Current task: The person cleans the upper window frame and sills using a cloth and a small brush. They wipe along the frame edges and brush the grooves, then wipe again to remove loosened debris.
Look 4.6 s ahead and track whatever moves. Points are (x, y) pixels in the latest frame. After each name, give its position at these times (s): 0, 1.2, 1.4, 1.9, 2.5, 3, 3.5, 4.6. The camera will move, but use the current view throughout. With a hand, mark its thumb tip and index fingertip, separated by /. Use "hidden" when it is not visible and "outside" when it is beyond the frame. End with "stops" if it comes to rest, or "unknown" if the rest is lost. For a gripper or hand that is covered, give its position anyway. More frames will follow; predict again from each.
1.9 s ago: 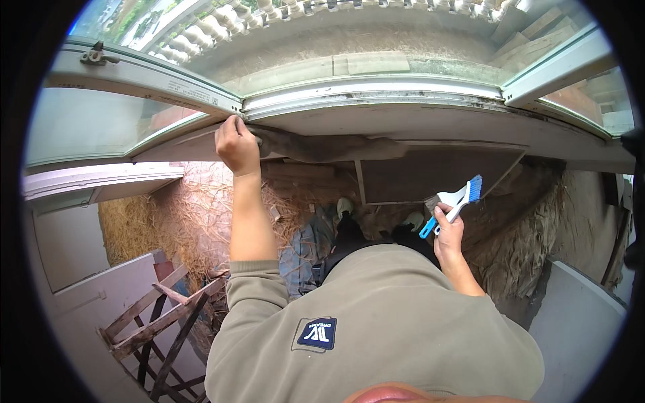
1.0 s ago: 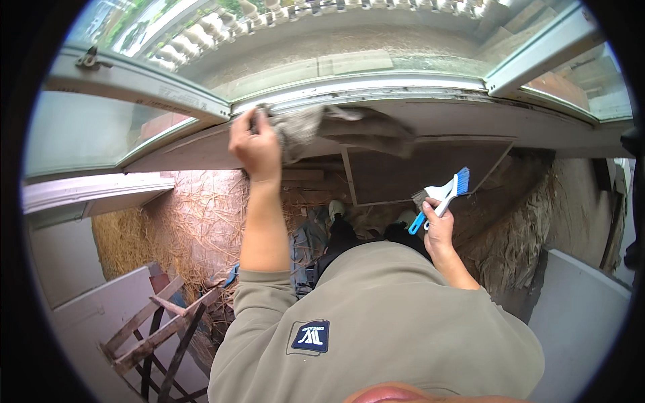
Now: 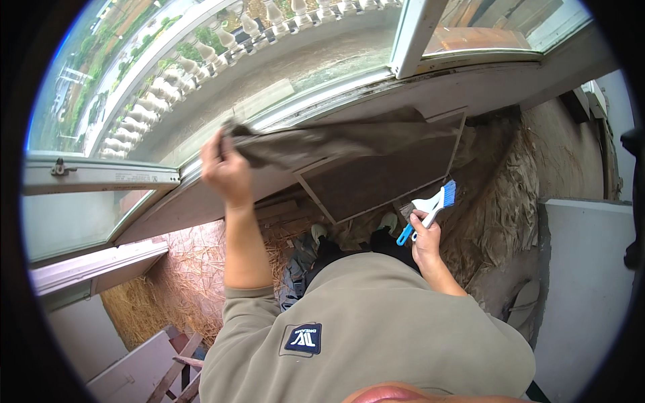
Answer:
gray-brown cloth: (317, 141) (354, 220) (370, 215) (420, 203) (441, 193) (431, 195) (417, 201) (397, 213)
wide white brush with gray bristles: (422, 206) (379, 197) (383, 177) (482, 52) (428, 69) (362, 69) (285, 101) (205, 143)
white brush with blue bristles: (440, 204) (388, 187) (438, 184) (456, 196) (470, 186) (460, 182) (448, 185) (431, 193)
blue-handled metal scraper: (405, 234) (399, 231) (398, 230) (426, 235) (449, 224) (443, 224) (430, 229) (415, 241)
left hand: (228, 136)/(223, 129) (384, 192)/(383, 185) (378, 158)/(382, 155) (486, 53)/(474, 47) (431, 69)/(420, 66) (366, 69)/(360, 67) (286, 95)/(281, 95) (201, 143)/(201, 137)
right hand: (412, 216)/(413, 212) (372, 219)/(372, 210) (411, 202)/(396, 201) (440, 202)/(431, 206) (456, 193)/(447, 197) (447, 190)/(439, 197) (434, 194)/(427, 201) (414, 207)/(412, 213)

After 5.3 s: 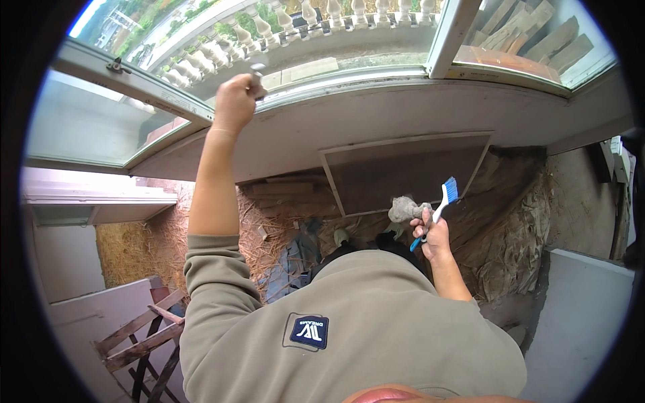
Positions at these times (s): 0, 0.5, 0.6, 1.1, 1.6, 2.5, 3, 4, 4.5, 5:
gray-brown cloth: (404, 210) (400, 213) (397, 215) (395, 213) (393, 216) (398, 215) stops
wide white brush with gray bristles: (258, 85) (225, 106) (244, 106) (237, 90) (224, 90) (255, 75) (240, 77) (220, 95) (223, 96) (289, 70)
white brush with blue bristles: (445, 199) (442, 204) (439, 203) (433, 201) (429, 204) (433, 204) (434, 205) (428, 203) stops
left hand: (262, 86)/(265, 82) (233, 106)/(232, 102) (240, 108)/(241, 103) (244, 96)/(244, 95) (228, 96)/(225, 100) (257, 86)/(255, 88) (239, 88)/(238, 89) (221, 98)/(219, 101) (221, 86)/(219, 90) (295, 77)/(292, 78)

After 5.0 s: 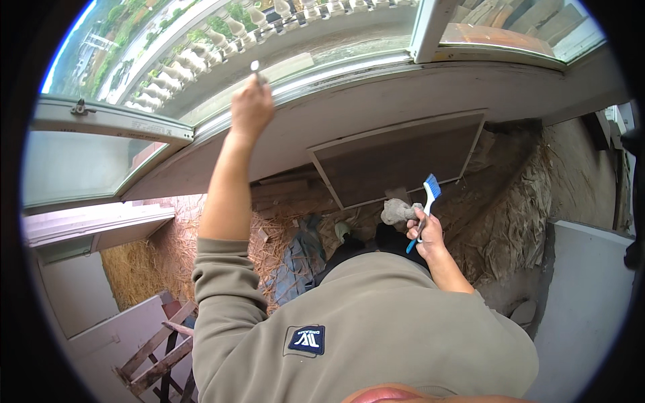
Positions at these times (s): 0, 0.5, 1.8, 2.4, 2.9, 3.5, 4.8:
gray-brown cloth: (398, 212) (406, 208) (421, 211) (401, 233) (408, 227) (412, 223) (406, 222)
wide white brush with gray bristles: (258, 77) (337, 63) (393, 46) (404, 37) (405, 39) (402, 36) (353, 50)
white brush with blue bristles: (430, 197) (441, 198) (454, 208) (440, 239) (444, 232) (447, 229) (441, 221)
blue-handled metal scraper: (412, 244) (416, 242) (425, 246) (398, 267) (405, 260) stops
left hand: (266, 83)/(263, 84) (333, 60)/(337, 57) (391, 45)/(392, 43) (404, 36)/(403, 34) (406, 40)/(407, 38) (403, 41)/(400, 38) (353, 44)/(355, 42)
right hand: (419, 207)/(415, 212) (427, 206)/(424, 212) (441, 213)/(436, 217) (424, 241)/(419, 245) (428, 233)/(423, 237) (431, 232)/(426, 234) (426, 225)/(421, 229)

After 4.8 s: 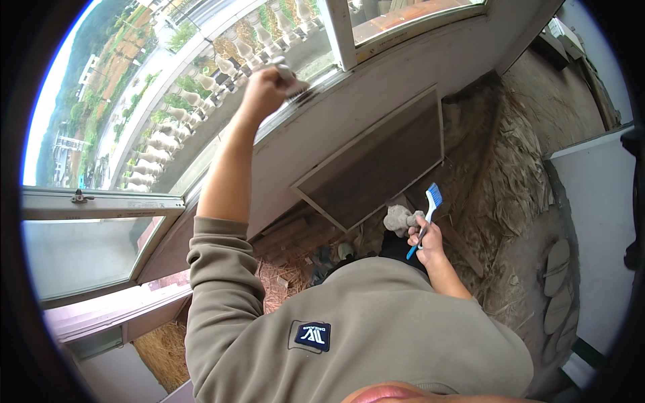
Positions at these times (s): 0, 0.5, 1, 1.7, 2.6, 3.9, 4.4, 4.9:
gray-brown cloth: (400, 220) (399, 222) (369, 211) (331, 209) (381, 172) (405, 198) (370, 197) (325, 195)
wide white brush with gray bristles: (292, 86) (302, 87) (272, 180) (336, 225) (367, 191) (391, 218) (349, 228) (363, 228)
white brush with blue bristles: (432, 206) (434, 206) (404, 187) (376, 195) (420, 176) (437, 204) (367, 176) (365, 169)
blue-handled metal scraper: (412, 250) (413, 251) (389, 242) (351, 236) (274, 140) (309, 123) (340, 196) (349, 193)
left hand: (290, 81)/(292, 79) (297, 77)/(297, 75) (283, 181)/(286, 179) (339, 245)/(332, 233) (271, 147)/(274, 135) (299, 127)/(301, 125) (348, 207)/(347, 192) (346, 207)/(345, 191)
right hand: (419, 215)/(417, 220) (421, 216)/(417, 220) (394, 204)/(391, 205) (356, 200)/(355, 206) (401, 172)/(399, 177) (422, 202)/(420, 207) (351, 195)/(348, 195) (355, 193)/(343, 189)

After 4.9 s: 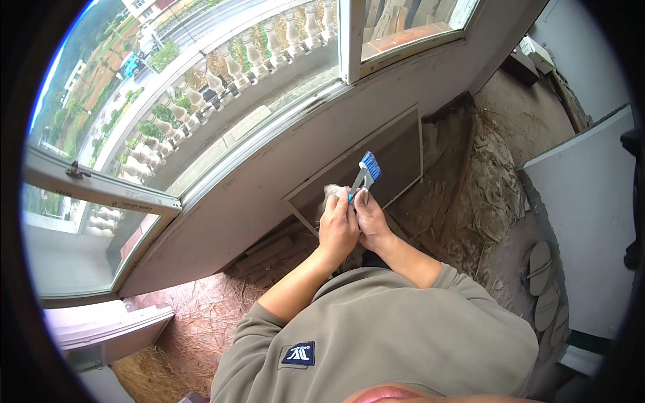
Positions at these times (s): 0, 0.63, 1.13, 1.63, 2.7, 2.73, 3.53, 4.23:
gray-brown cloth: (331, 194) (356, 186) (324, 139) (321, 129) (252, 225) (253, 225) (297, 152) (253, 200)
wide white brush with gray bristles: (367, 224) (384, 222) (403, 226) (398, 222) (392, 226) (392, 226) (384, 237) (386, 244)
white brush with blue bristles: (368, 169) (395, 157) (429, 178) (425, 177) (410, 171) (410, 171) (407, 181) (411, 193)
blue-handled metal scraper: (354, 191) (399, 206) (417, 215) (412, 212) (405, 209) (404, 209) (400, 219) (401, 228)
left hand: (352, 205)/(350, 189) (351, 185)/(354, 166) (339, 90)/(338, 84) (311, 99)/(310, 100) (229, 196)/(232, 191) (224, 193)/(228, 187) (277, 135)/(285, 128) (219, 177)/(218, 172)
right hand: (361, 190)/(347, 190) (389, 184)/(380, 177) (414, 192)/(410, 188) (410, 192)/(406, 189) (397, 190)/(395, 187) (397, 190)/(394, 187) (394, 200)/(392, 197) (397, 211)/(396, 208)

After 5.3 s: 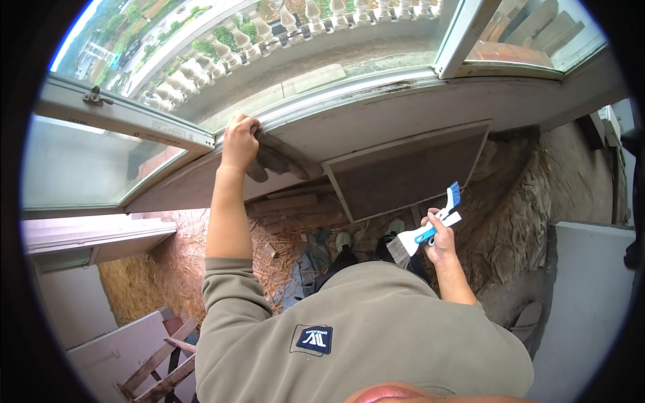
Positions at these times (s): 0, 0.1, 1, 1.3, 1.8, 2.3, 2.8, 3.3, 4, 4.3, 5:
gray-brown cloth: (278, 159) (280, 160) (313, 153) (360, 144) (418, 111) (407, 129) (328, 142) (254, 173) (406, 130) (427, 115) (350, 148)
wide white brush with gray bristles: (406, 243) (406, 244) (413, 241) (422, 241) (427, 250) (428, 253) (416, 241) (405, 247) (429, 244) (434, 249) (424, 253)
white brush with blue bristles: (451, 201) (452, 203) (457, 206) (467, 211) (475, 226) (475, 234) (462, 209) (451, 211) (476, 220) (482, 232) (473, 235)
blue-handled metal scraper: (427, 234) (427, 235) (432, 234) (442, 236) (447, 247) (447, 252) (436, 235) (426, 240) (449, 241) (455, 249) (444, 252)
left hand: (252, 130)/(257, 127) (252, 129)/(257, 128) (290, 116)/(295, 107) (357, 98)/(359, 90) (396, 78)/(401, 71) (401, 78)/(406, 72) (283, 111)/(276, 106) (233, 138)/(228, 129) (401, 79)/(403, 74) (417, 72)/(419, 63) (347, 89)/(353, 86)
right hand: (431, 214)/(430, 210) (431, 215)/(431, 211) (437, 216)/(437, 212) (447, 219)/(447, 216) (455, 230)/(454, 227) (455, 236)/(455, 234) (441, 218)/(442, 215) (431, 221)/(431, 218) (456, 225)/(456, 222) (463, 233)/(464, 231) (453, 237)/(453, 234)

